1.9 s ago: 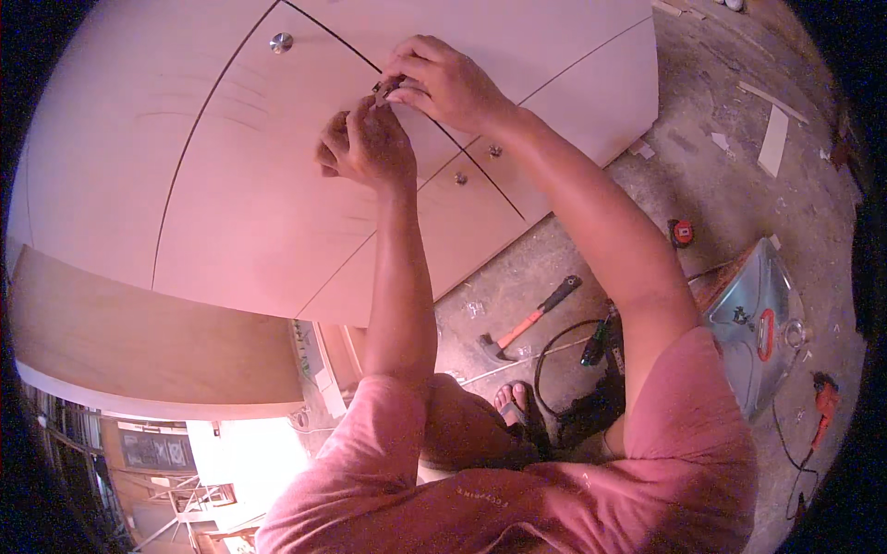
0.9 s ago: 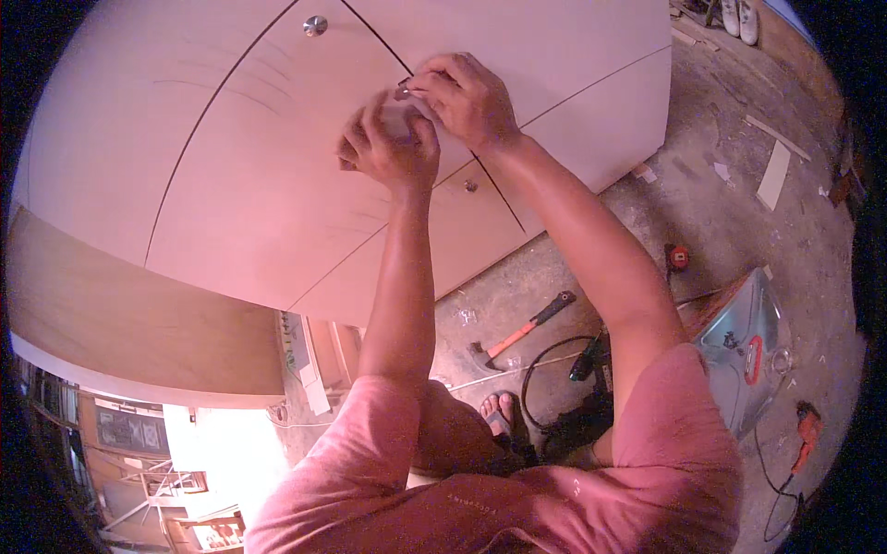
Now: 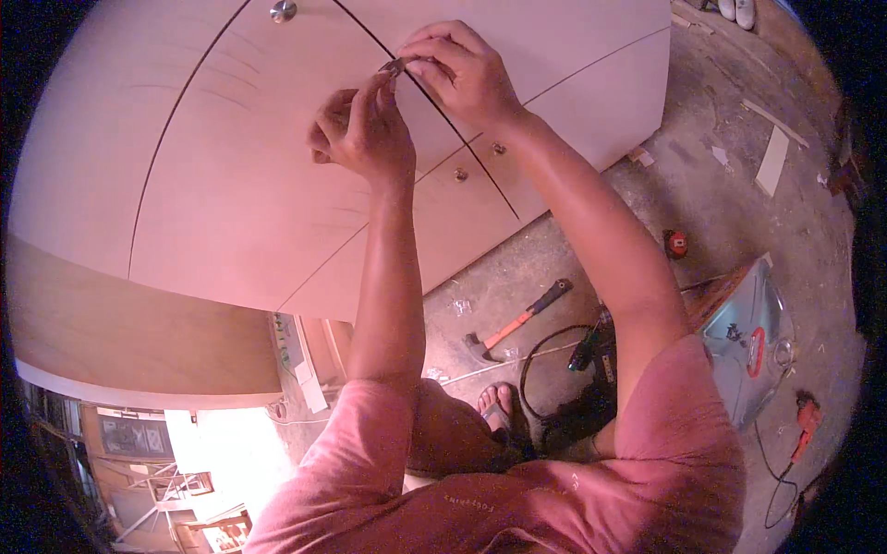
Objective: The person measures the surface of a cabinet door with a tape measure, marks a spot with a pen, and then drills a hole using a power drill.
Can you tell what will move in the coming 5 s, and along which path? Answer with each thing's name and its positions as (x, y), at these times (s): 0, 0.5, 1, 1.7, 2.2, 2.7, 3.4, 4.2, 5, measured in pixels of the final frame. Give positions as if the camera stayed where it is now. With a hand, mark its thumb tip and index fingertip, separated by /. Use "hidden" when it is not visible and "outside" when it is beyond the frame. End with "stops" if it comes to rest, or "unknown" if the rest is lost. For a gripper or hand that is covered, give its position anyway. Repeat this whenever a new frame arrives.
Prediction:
small metal hasp latch: (392, 68) (395, 70) (392, 67) (401, 61) (406, 56) (396, 65) (406, 60) (399, 66) (389, 68)
blue pen with red end: hidden hidden hidden hidden hidden hidden outside (415, 60) (420, 56)
left hand: (386, 83)/(384, 80) (389, 81)/(380, 78) (390, 80)/(374, 76) (388, 81)/(381, 75) (386, 80)/(387, 74) (382, 86)/(384, 79) (389, 80)/(387, 76) (390, 81)/(386, 77) (393, 77)/(353, 77)
right hand: (410, 68)/(406, 55) (410, 72)/(406, 57) (410, 64)/(402, 55) (412, 58)/(406, 45) outside unknown

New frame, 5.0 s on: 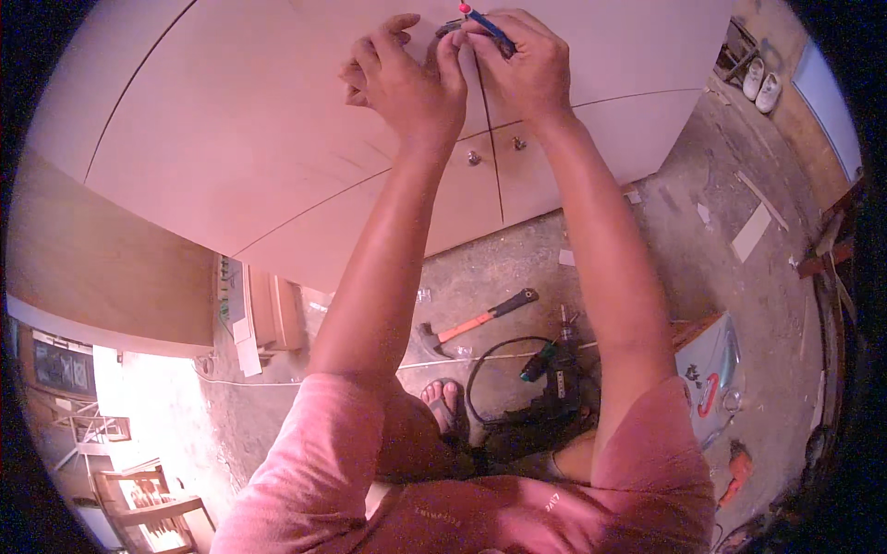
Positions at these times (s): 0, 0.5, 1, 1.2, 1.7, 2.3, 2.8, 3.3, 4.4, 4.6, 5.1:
blue pen with red end: (488, 28) (489, 23) (490, 25) (492, 25) (487, 28) (481, 31) (485, 29) (489, 36) (481, 31) (482, 31) (518, 26)
right hand: (469, 36)/(473, 24) (484, 30)/(478, 7) (478, 29)/(475, 8) (477, 29)/(473, 6) (478, 31)/(469, 11) (475, 40)/(468, 15) (472, 33)/(468, 15) (474, 36)/(471, 15) (470, 33)/(472, 12) (469, 36)/(474, 17) (478, 36)/(484, 21)

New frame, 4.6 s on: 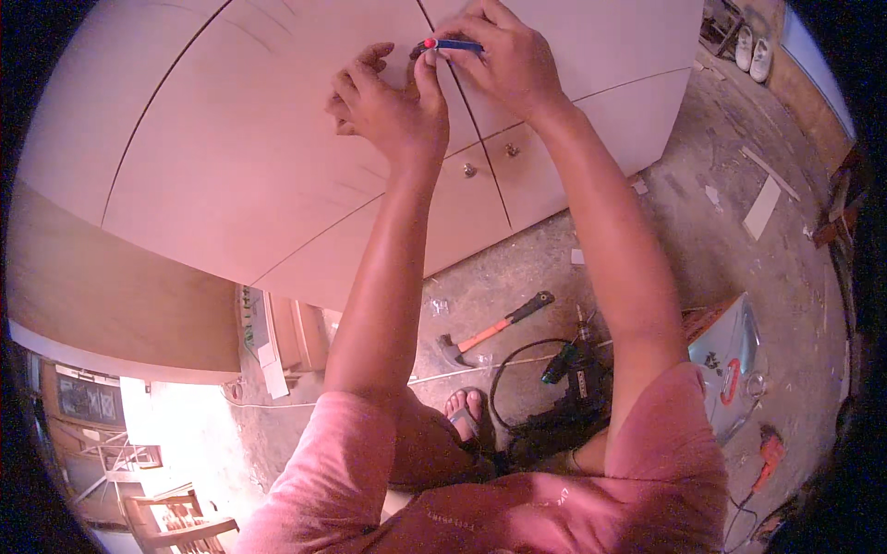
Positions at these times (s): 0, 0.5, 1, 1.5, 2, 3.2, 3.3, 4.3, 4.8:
blue pen with red end: (456, 46) (488, 36) (526, 26) (483, 39) hidden hidden hidden hidden hidden
left hand: (425, 58)/(384, 50) (428, 59)/(389, 50) (432, 51)/(405, 45) (418, 56)/(400, 48) (422, 54)/(407, 47) (416, 57)/(403, 48) (417, 57)/(405, 48) (418, 56)/(399, 48) (414, 56)/(393, 49)
right hand: (445, 52)/(447, 33) (453, 51)/(456, 36) outside (460, 36)/(459, 27) outside/(474, 9) (448, 23)/(454, 19) (448, 24)/(454, 20) (437, 32)/(443, 25) (441, 27)/(448, 24)

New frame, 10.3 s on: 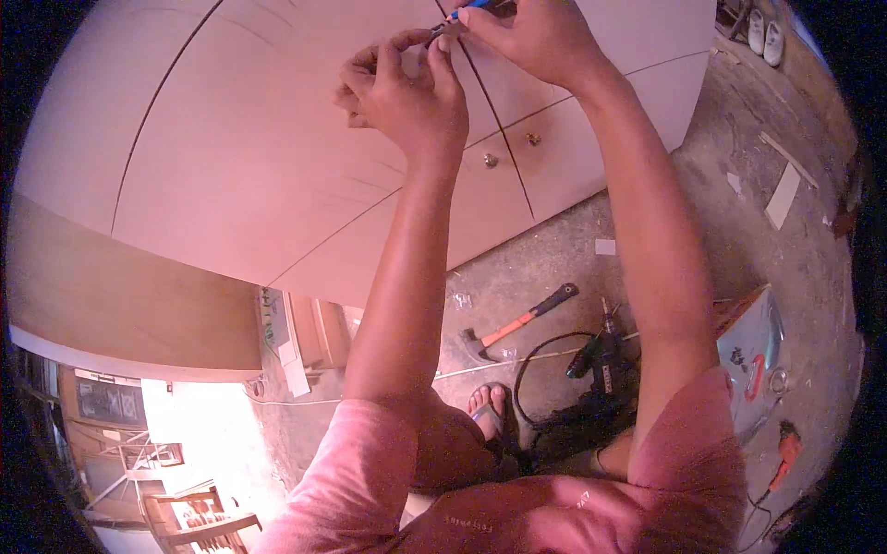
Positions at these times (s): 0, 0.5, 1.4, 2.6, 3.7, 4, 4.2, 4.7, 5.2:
blue pen with red end: (470, 7) outside outside outside outside outside outside outside (498, 1)
right hand: (468, 12)/(468, 5) (470, 17)/(469, 7) (459, 19)/(461, 4) (466, 14)/outside (453, 26)/(450, 14) (457, 25)/(454, 14) (456, 25)/(450, 13) (448, 22)/(443, 14) (491, 14)/outside

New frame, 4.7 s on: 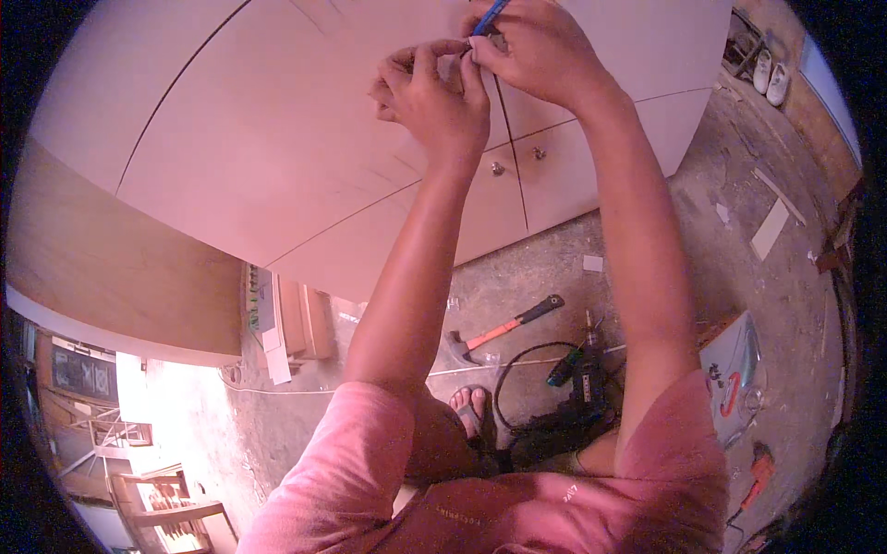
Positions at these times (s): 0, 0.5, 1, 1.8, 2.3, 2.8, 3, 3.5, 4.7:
small metal hasp latch: (466, 48) (480, 46) (477, 53) (490, 51) (494, 54) (511, 60) hidden hidden (633, 259)
blue pen with red end: (491, 15) (532, 23) (482, 73) (500, 129) (513, 126) (551, 106) (528, 106) (647, 115) hidden
left hand: (466, 61)/(457, 52) (469, 57)/(456, 51) (461, 69)/(458, 54) (465, 74)/(470, 53) (488, 67)/(484, 51) (507, 61)/(510, 56) (467, 60)/(465, 49) (475, 404)/(578, 364) (628, 257)/(643, 223)
right hand: (485, 35)/(481, 27) (524, 33)/(506, 12) (486, 59)/(487, 38) (493, 69)/(492, 58) (503, 68)/(504, 44) (529, 72)/(513, 44) (514, 66)/(500, 41) (609, 108)/(606, 119) (718, 370)/(721, 366)

